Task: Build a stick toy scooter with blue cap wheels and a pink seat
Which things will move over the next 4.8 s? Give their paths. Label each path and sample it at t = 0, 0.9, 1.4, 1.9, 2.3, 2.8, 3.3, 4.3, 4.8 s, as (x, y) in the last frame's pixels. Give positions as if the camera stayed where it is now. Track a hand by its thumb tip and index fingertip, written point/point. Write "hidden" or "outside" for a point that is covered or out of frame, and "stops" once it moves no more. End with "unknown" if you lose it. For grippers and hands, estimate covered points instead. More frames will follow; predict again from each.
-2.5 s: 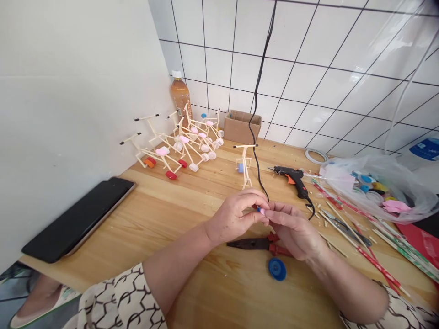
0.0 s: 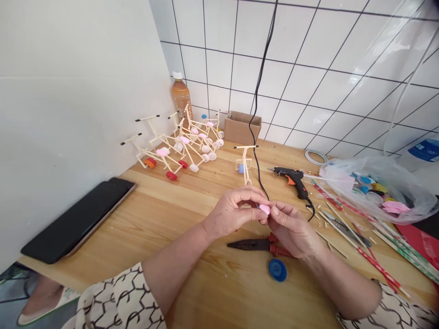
left hand: (271, 216)/(272, 209) (267, 214)/(268, 210) (267, 211)/(268, 209) (264, 210)/(267, 212) (265, 216)/(268, 212) (265, 215)/(265, 212) (264, 211)/(264, 209) (265, 216)/(266, 212) (267, 218)/(266, 217)
right hand: (271, 208)/(264, 211) (265, 210)/(260, 213) (266, 208)/(262, 214) (264, 213)/(261, 218) (263, 213)/(260, 219) (267, 211)/(261, 221) (261, 219)/(258, 217) (266, 213)/(260, 219) (263, 214)/(259, 223)

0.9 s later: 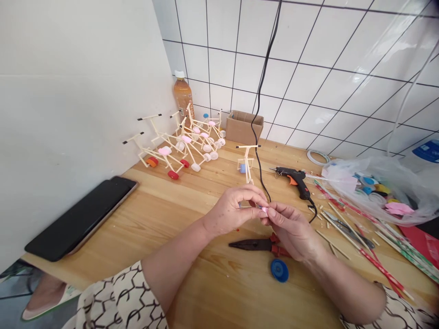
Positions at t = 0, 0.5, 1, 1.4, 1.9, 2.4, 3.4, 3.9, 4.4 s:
right hand: (267, 210)/(262, 213) (268, 208)/(264, 214) (266, 213)/(263, 218) (266, 213)/(262, 219) (269, 211)/(263, 221) (263, 219)/(260, 217) (268, 213)/(262, 219) (265, 214)/(261, 223) (263, 214)/(260, 223)

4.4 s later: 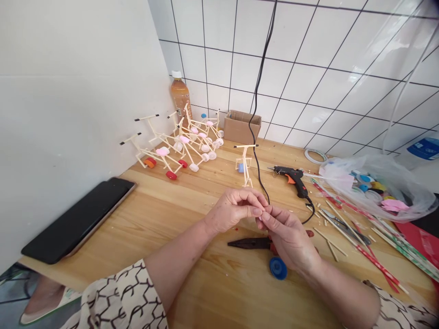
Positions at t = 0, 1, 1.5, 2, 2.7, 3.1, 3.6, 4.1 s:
left hand: (266, 213)/(264, 214) (267, 212)/(267, 210) (263, 206)/(263, 204) (265, 211)/(264, 208) (265, 211)/(264, 208) (266, 212)/(268, 210) stops

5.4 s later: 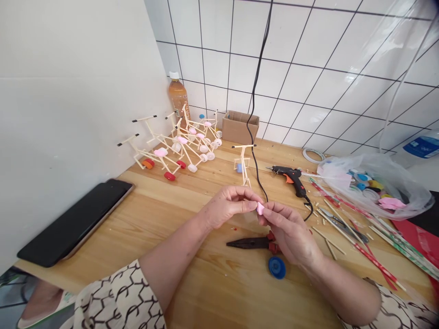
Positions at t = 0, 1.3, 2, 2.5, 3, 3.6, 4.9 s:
left hand: (261, 207)/(263, 204) (265, 209)/(261, 206) (266, 207)/(261, 205) (265, 213)/(263, 206) (263, 210)/(265, 205) (263, 213)/(265, 210) (264, 218)/(264, 215)

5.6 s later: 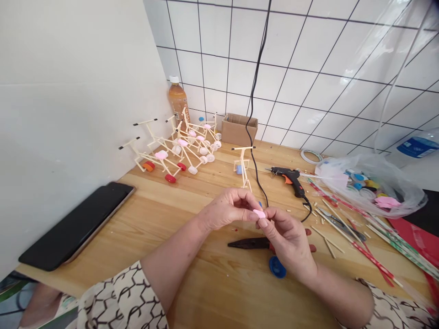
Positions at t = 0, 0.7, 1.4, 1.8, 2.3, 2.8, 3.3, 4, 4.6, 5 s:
small pink clay seat: (259, 214) (261, 215) (259, 216) (262, 209) (263, 207) (263, 204) (261, 207) (262, 211) (260, 205) (261, 206)
left hand: (262, 219)/(259, 212) (262, 219)/(265, 216) (262, 224)/(263, 214) (264, 209)/(260, 208) (264, 206)/(261, 207) (264, 204)/(263, 203) (265, 206)/(262, 207) (267, 210)/(264, 213) (264, 203)/(261, 203) (266, 203)/(261, 206)
right hand: (260, 221)/(258, 223) (267, 216)/(261, 228) (263, 214)/(261, 221) (262, 213)/(260, 212) (263, 210)/(261, 211) (263, 207)/(262, 208) (267, 206)/(265, 213) (266, 207)/(264, 216) (265, 207)/(262, 212) (263, 208)/(262, 210)

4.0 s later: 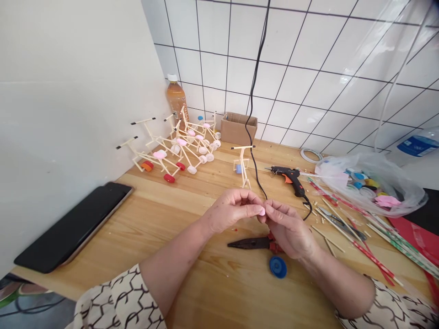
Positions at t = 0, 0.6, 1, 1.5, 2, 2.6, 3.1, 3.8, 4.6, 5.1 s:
small pink clay seat: (262, 211) (260, 204) (261, 205) (261, 206) (261, 204) (262, 209) (261, 208) (260, 201) (248, 179) (251, 179)
left hand: (267, 210)/(264, 213) (264, 203)/(261, 202) (266, 203)/(261, 206) (264, 203)/(263, 206) (264, 207)/(267, 201) (265, 209)/(266, 209) (262, 206)/(265, 206) (257, 198)/(257, 199) (244, 186)/(250, 180) (248, 185)/(251, 186)
right hand: (266, 207)/(264, 216) (265, 207)/(262, 211) (263, 207)/(262, 210) (264, 207)/(262, 211) (265, 205)/(263, 213) (267, 207)/(264, 218) (264, 213)/(261, 209) (262, 208)/(261, 203) (250, 181)/(246, 179) (254, 181)/(250, 177)

